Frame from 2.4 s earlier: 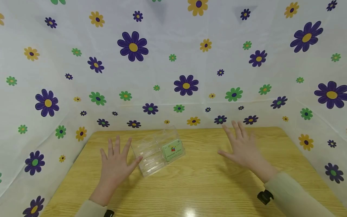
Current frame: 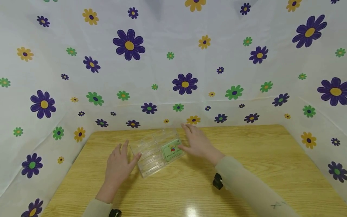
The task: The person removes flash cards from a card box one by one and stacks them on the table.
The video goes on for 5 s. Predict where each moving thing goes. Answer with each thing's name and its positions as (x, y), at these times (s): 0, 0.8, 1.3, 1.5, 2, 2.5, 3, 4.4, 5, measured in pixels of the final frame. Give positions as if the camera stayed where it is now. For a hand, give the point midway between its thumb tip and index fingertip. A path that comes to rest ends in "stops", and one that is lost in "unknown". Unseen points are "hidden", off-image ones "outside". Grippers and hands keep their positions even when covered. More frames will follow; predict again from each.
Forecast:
clear plastic card box: (157, 152) (157, 152) (157, 152) (158, 152) (159, 152) (162, 152) (168, 154) (180, 154) (186, 155)
green Mother's Day flash card: (172, 150) (172, 150) (172, 150) (172, 150) (173, 150) (176, 152) (181, 155) (193, 160) (198, 162)
left hand: (131, 144) (133, 146) (132, 145) (132, 145) (134, 145) (135, 143) (140, 143) (155, 142) (160, 142)
right hand: (174, 133) (170, 134) (169, 136) (169, 136) (170, 136) (173, 137) (179, 140) (194, 145) (199, 146)

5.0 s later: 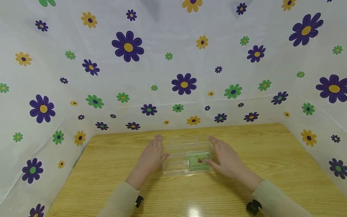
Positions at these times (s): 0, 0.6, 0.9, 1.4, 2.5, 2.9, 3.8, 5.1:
left hand: (160, 143) (163, 143) (166, 143) (171, 145) (174, 144) stops
right hand: (200, 145) (201, 146) (203, 146) (205, 147) (206, 147) (206, 147) (207, 146) (210, 145)

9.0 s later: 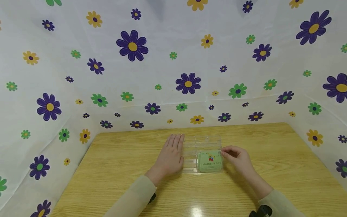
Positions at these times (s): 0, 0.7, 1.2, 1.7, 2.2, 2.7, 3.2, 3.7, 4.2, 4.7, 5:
green Mother's Day flash card: (210, 159) (212, 155) (216, 152) (220, 151) (226, 151) (232, 154) (236, 157) (237, 159) stops
right hand: (213, 148) (214, 145) (218, 142) (222, 141) (227, 141) (233, 144) (236, 147) (237, 149) stops

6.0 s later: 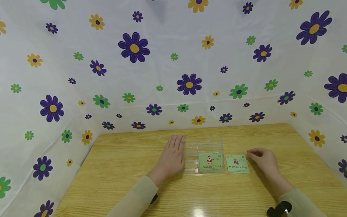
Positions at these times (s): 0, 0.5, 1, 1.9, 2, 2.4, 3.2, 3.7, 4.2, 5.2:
right hand: (238, 150) (236, 148) (231, 146) (220, 146) (219, 146) (217, 147) (213, 151) stops

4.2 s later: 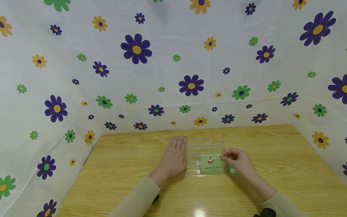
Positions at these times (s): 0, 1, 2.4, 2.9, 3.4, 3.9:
green Santa Claus flash card: (212, 163) (212, 163) (213, 162) (214, 160) (215, 158) (217, 155)
right hand: (213, 154) (214, 154) (215, 151) (216, 149) (217, 147) (219, 145)

